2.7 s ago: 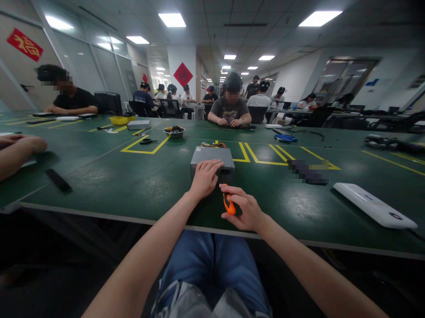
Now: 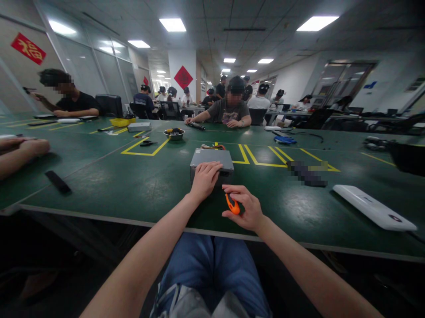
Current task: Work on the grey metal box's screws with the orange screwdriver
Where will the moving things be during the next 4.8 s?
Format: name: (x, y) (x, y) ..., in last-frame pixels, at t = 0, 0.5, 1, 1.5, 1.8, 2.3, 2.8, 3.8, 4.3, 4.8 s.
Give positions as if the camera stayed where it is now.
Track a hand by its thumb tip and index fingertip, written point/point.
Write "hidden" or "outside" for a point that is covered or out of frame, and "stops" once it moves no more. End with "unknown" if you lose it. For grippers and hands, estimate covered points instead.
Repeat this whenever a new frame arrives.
orange and black screwdriver: (232, 203) (240, 202) (248, 208) (252, 214) (247, 211) (240, 210) stops
right hand: (224, 216)/(229, 200) (230, 203)/(230, 194) (241, 208)/(239, 202) (243, 213)/(242, 208) (240, 210)/(238, 205) (237, 222)/(231, 206) (237, 222)/(231, 207) (236, 224)/(235, 206) stops

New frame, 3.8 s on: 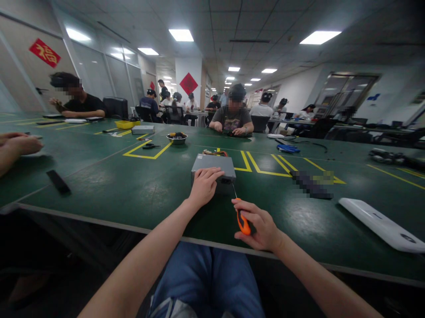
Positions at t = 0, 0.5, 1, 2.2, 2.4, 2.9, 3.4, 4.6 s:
orange and black screwdriver: (243, 223) (242, 223) (242, 222) (249, 223) (243, 222) (242, 222) (240, 223) (220, 222)
right hand: (237, 237)/(237, 217) (236, 236)/(238, 217) (237, 236)/(237, 214) (240, 233)/(237, 216) (243, 236)/(232, 215) (239, 236)/(234, 213) (235, 236)/(235, 217) (216, 236)/(215, 218)

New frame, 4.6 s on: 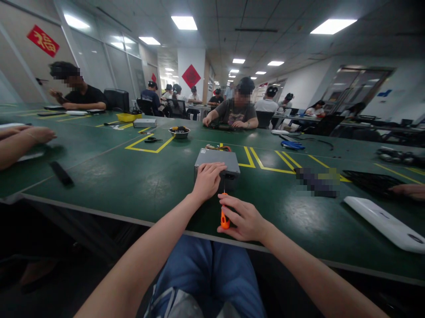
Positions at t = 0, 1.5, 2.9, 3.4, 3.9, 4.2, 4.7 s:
orange and black screwdriver: (224, 217) (229, 216) (230, 216) stops
right hand: (221, 231)/(220, 214) (225, 230)/(223, 211) (225, 231)/(224, 212) (226, 229)/(228, 210) stops

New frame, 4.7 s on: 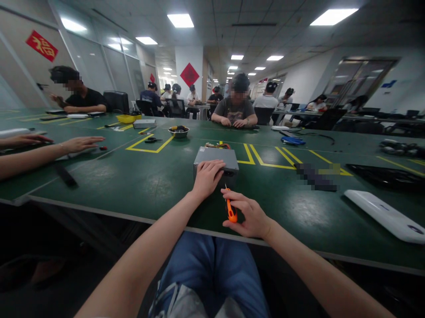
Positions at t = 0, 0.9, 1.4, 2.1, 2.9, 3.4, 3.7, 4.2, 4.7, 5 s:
orange and black screwdriver: (231, 210) (228, 210) (231, 211) (238, 214) (250, 211) (249, 211) (249, 211) (246, 209) (245, 210) (240, 210)
right hand: (225, 226)/(227, 206) (225, 227)/(224, 204) (226, 223)/(221, 205) (236, 225)/(228, 208) (246, 217)/(238, 205) (245, 218)/(238, 205) (244, 217)/(237, 204) (239, 220)/(243, 203) (238, 220)/(241, 203) (238, 222)/(233, 204)

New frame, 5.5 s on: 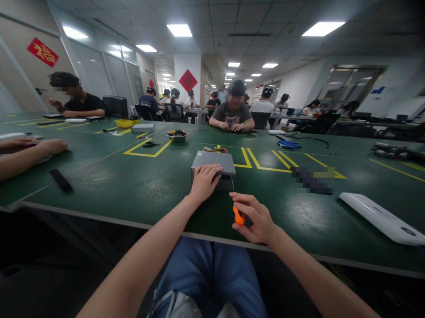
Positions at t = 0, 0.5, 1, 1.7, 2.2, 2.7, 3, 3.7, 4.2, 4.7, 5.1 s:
right hand: (235, 226)/(233, 208) (235, 226)/(236, 208) (235, 223)/(239, 206) (235, 225)/(231, 205) (236, 223)/(234, 207) (236, 221)/(239, 206) (237, 223)/(234, 203) (228, 226)/(224, 208) (227, 225)/(224, 206) (228, 223)/(226, 204) (226, 226)/(221, 203)

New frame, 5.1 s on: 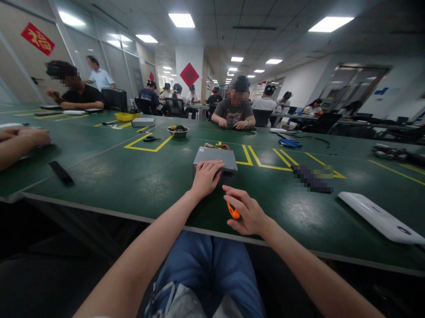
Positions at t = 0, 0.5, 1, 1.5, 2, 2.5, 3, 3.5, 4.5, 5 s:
orange and black screwdriver: (233, 209) (224, 207) (231, 203) (225, 206) (227, 205) (222, 208) (225, 209) stops
left hand: (220, 173)/(225, 167) (219, 173)/(226, 166) (221, 178)/(230, 169) (224, 183)/(229, 181) (216, 170)/(222, 161) (220, 172)/(223, 166) stops
right hand: (229, 221)/(224, 198) (220, 224)/(219, 199) (222, 217)/(233, 201) (226, 218)/(218, 203) (223, 217)/(218, 201) (220, 222)/(218, 204) (224, 223)/(217, 205) (223, 223)/(220, 206) (221, 223)/(225, 205) (221, 227)/(223, 205)

